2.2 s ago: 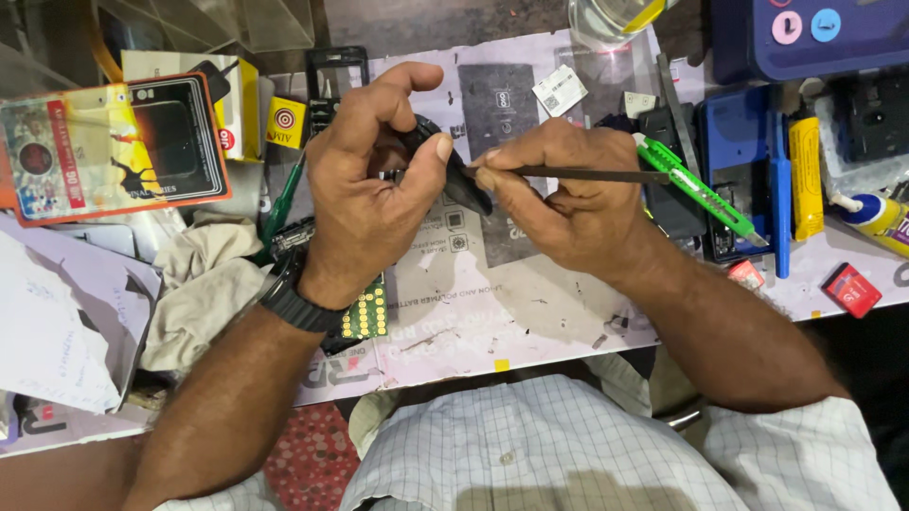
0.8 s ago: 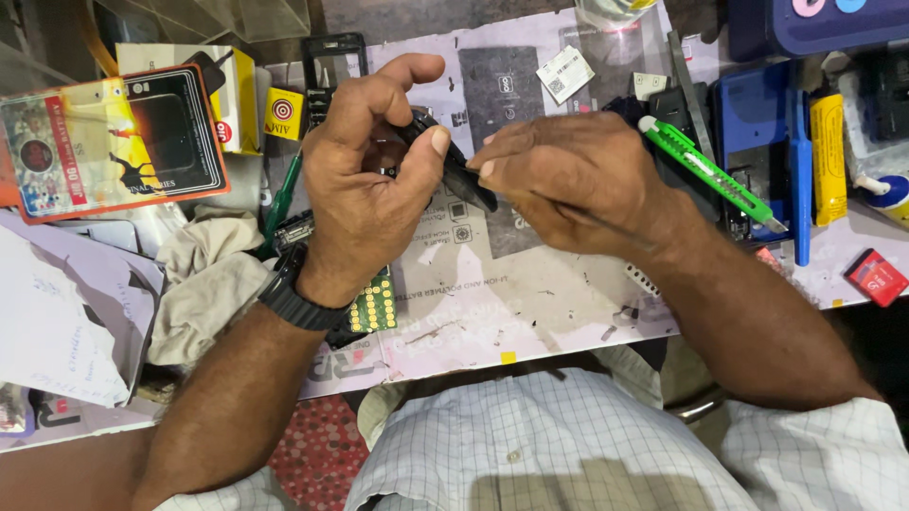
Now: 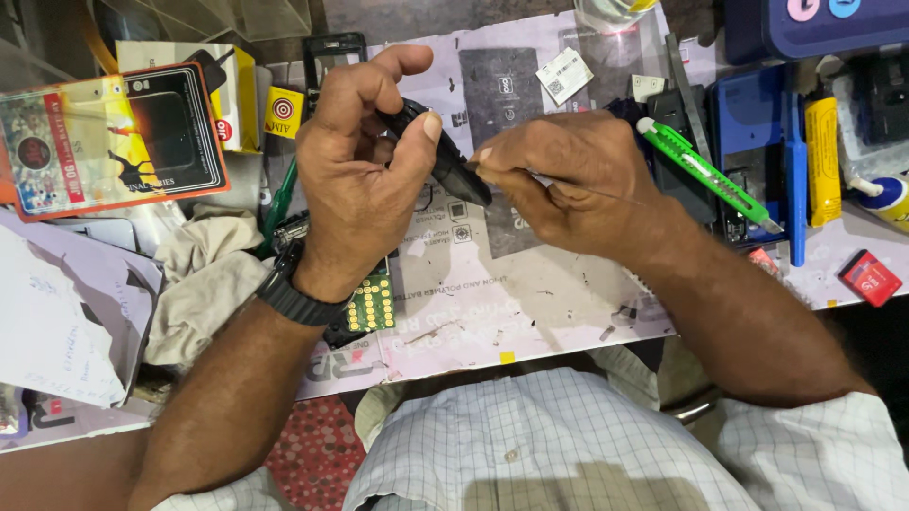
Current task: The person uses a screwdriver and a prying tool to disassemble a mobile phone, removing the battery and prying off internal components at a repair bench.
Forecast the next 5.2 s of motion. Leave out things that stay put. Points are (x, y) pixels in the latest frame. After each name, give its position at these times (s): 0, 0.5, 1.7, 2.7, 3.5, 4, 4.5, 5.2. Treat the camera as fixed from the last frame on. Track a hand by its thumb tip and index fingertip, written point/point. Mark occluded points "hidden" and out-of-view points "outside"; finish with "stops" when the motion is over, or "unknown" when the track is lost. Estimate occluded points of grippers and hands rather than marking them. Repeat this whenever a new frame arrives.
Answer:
black keypad mobile phone: (445, 156) (437, 152) (432, 153) (430, 141) (421, 144) (422, 144) (427, 144) (454, 177)
flat metal prying blade: (561, 182) (563, 153) (553, 170) (539, 176) (554, 143) (549, 163) (548, 182) (624, 151)
left hand: (431, 121)/(398, 116) (419, 110)/(382, 106) (416, 108)/(377, 106) (395, 100)/(360, 94) (394, 96)/(360, 94) (395, 100)/(357, 96) (405, 96)/(368, 101) (474, 183)/(439, 159)
right hand: (482, 170)/(497, 163) (483, 166)/(500, 159) (485, 180)/(500, 171) (495, 188)/(511, 180) (493, 180)/(507, 172) (493, 181)/(504, 173) (487, 185)/(501, 179) (533, 198)/(543, 186)

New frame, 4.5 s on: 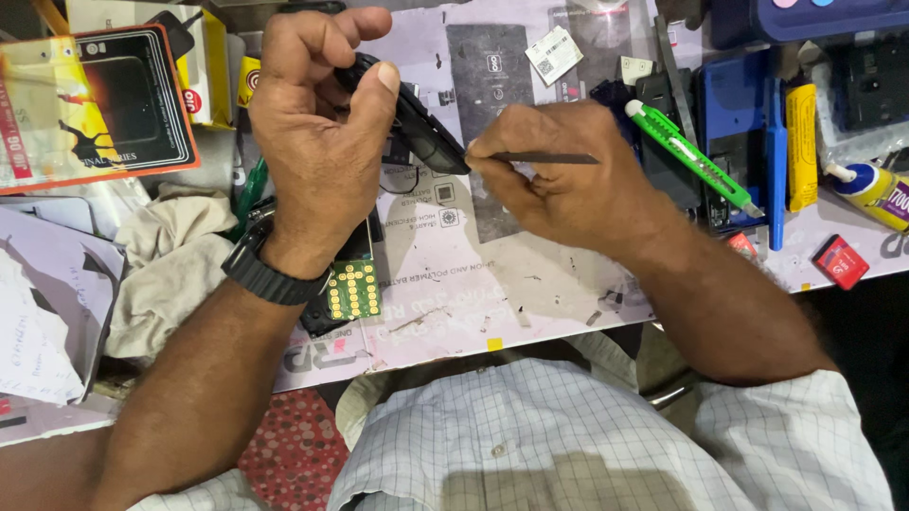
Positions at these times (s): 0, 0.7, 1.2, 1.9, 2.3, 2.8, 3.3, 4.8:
black keypad mobile phone: (409, 119) (441, 149) (460, 169) (490, 186) (514, 205) (518, 204) (524, 201) (479, 148)
flat metal prying blade: (534, 158) (610, 125) (640, 100) (656, 118) (664, 169) (667, 162) (683, 146) (664, 196)
left hand: (386, 68)/(348, 70) (460, 156)/(426, 129) (508, 204)/(480, 187) (510, 213)/(519, 209) (518, 218)/(519, 225) (525, 220)/(524, 225) (527, 225)/(534, 226) (514, 196)/(503, 161)
right hand: (471, 161)/(487, 154) (519, 174)/(529, 161) (527, 156)/(543, 141) (536, 177)/(553, 163) (532, 201)/(544, 174) (536, 192)/(546, 170) (560, 194)/(570, 171) (538, 190)/(567, 171)

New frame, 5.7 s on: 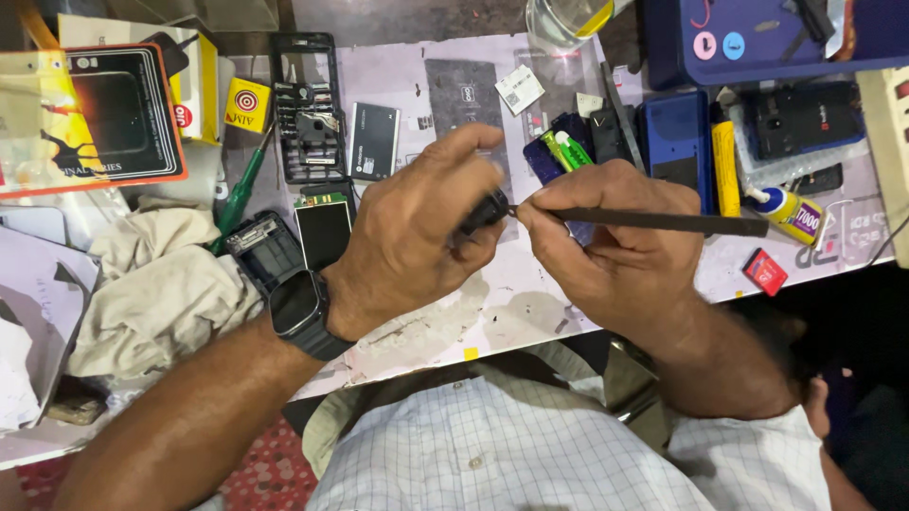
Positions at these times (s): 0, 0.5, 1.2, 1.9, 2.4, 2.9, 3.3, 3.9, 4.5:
black keypad mobile phone: (480, 213) (478, 201) (487, 208) (488, 206) (496, 203) (505, 204) (506, 205) (480, 187) (445, 161)
flat metal prying blade: (639, 219) (646, 233) (633, 232) (664, 191) (656, 161) (642, 181) (669, 138) (649, 183) (570, 146)
left hand: (500, 219)/(496, 166) (497, 230)/(483, 132) (498, 232)/(488, 144) (507, 234)/(498, 147) (510, 230)/(497, 144) (514, 236)/(504, 149) (508, 237)/(516, 153) (475, 210)/(512, 182) (416, 176)/(454, 116)
right hand: (526, 212)/(543, 201) (531, 212)/(551, 196) (525, 204)/(541, 198) (537, 190)/(558, 180) (539, 171)/(557, 162) (542, 171)/(554, 170) (554, 165)/(573, 152) (544, 194)/(559, 187) (494, 165)/(506, 153)

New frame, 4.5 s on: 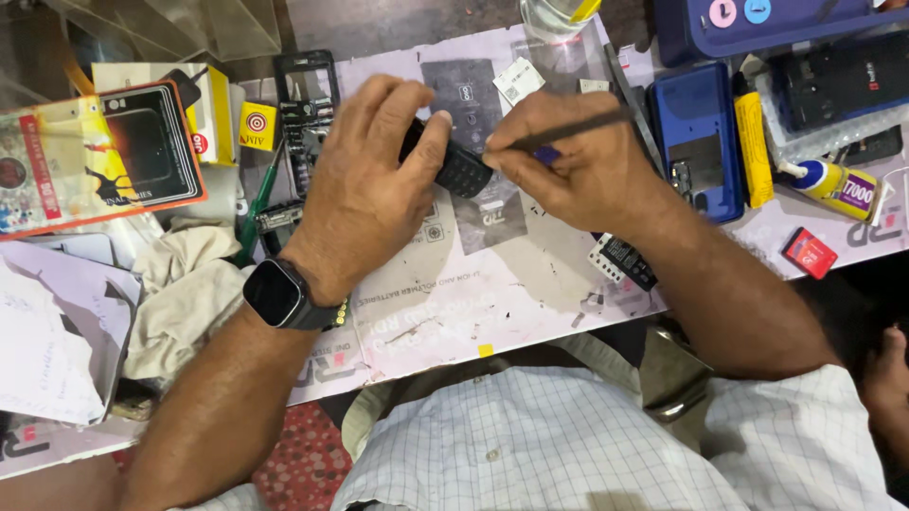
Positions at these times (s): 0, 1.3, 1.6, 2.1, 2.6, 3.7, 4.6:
black keypad mobile phone: (446, 160) (435, 141) (429, 146) (444, 174) (441, 168) (431, 164) (424, 161)
flat metal prying blade: (562, 132) (595, 120) (580, 123) (592, 146) (578, 176) stops
left hand: (424, 178)/(446, 118) (408, 169)/(391, 63) (415, 171)/(397, 75) (447, 133)/(448, 109) (393, 92)/(432, 110) (374, 89)/(417, 113) (360, 85)/(408, 119)
right hand: (491, 159)/(500, 146) (501, 146)/(514, 137) (498, 153)/(505, 149) (513, 182)/(522, 168) (500, 185)/(519, 174) (499, 179)/(519, 171) (495, 185)/(515, 178)

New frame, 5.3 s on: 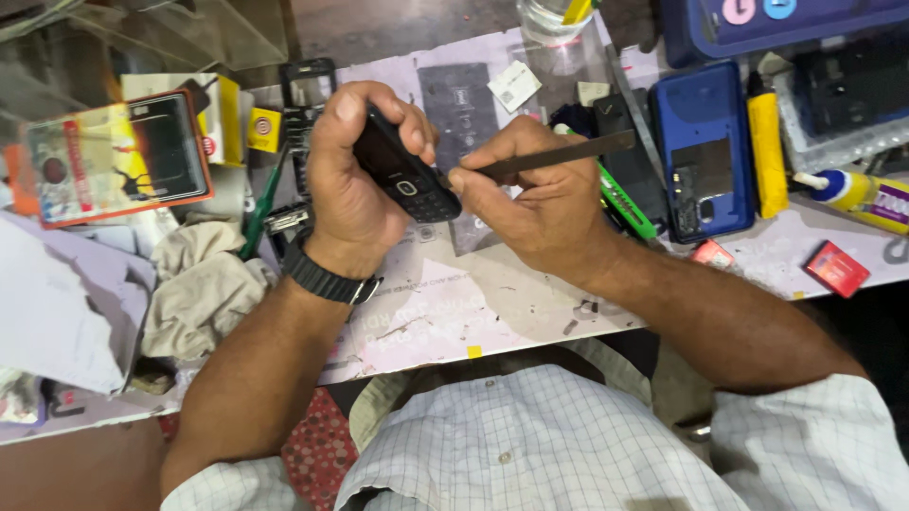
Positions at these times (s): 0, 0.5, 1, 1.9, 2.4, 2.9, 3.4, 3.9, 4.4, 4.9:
black keypad mobile phone: (401, 165) (395, 169) (394, 176) (407, 187) (404, 187) (421, 180) (415, 197) (412, 192) (427, 191) (419, 184)
flat metal prying blade: (543, 159) (534, 186) (521, 232) (526, 183) (536, 140) (518, 184) (531, 213) (538, 143) (548, 135) (618, 67)
left hand: (344, 98)/(392, 125) (341, 98)/(388, 128) (344, 98)/(389, 124) (368, 113)/(409, 140) (368, 121)/(410, 143) (382, 109)/(419, 142) (386, 113)/(426, 147) (372, 110)/(421, 139) (393, 113)/(437, 139) (375, 99)/(421, 130)
right hand: (459, 181)/(475, 174) (451, 187)/(469, 174) (455, 198)/(462, 196) (447, 177)/(460, 166) (452, 166)/(467, 155) (462, 175)/(470, 164) (454, 190)/(461, 187) (459, 164)/(472, 150) (460, 155)/(473, 146) (512, 114)/(526, 96)

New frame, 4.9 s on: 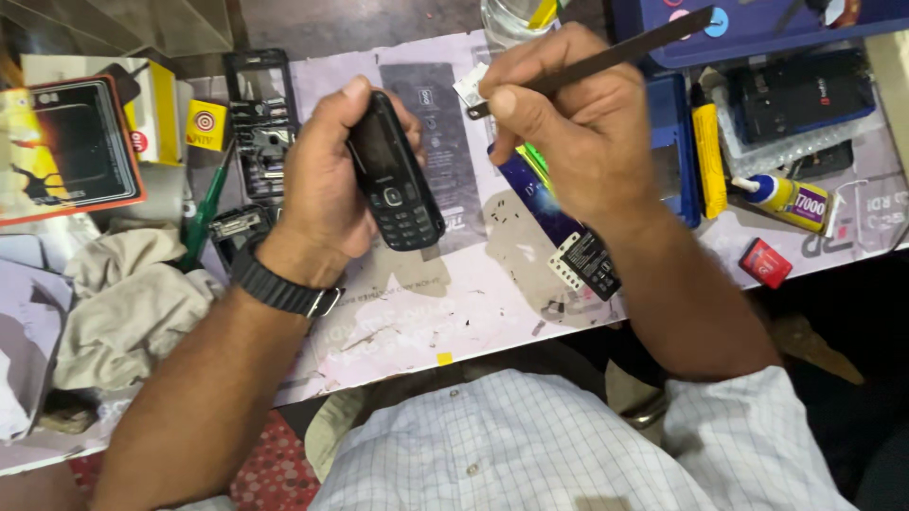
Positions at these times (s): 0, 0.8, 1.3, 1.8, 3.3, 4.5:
black keypad mobile phone: (393, 173) (414, 145) (411, 145) (423, 145) (430, 151) (465, 121)
flat metal prying blade: (594, 64) (551, 98) (528, 116) (528, 116) (528, 116) hidden
black phone front cover with keypad: hidden hidden hidden (404, 146) (402, 155) (357, 136)
left hand: (351, 82)/(396, 118) (382, 100)/(404, 89) (438, 132)/(397, 59) (437, 166)/(386, 35) (424, 161)/(395, 69) (362, 123)/(381, 103)
right hand: (497, 103)/(508, 87) (472, 190)/(479, 162) (432, 206)/(414, 97) (431, 203)/(421, 76) (436, 202)/(418, 79) (479, 155)/(453, 67)

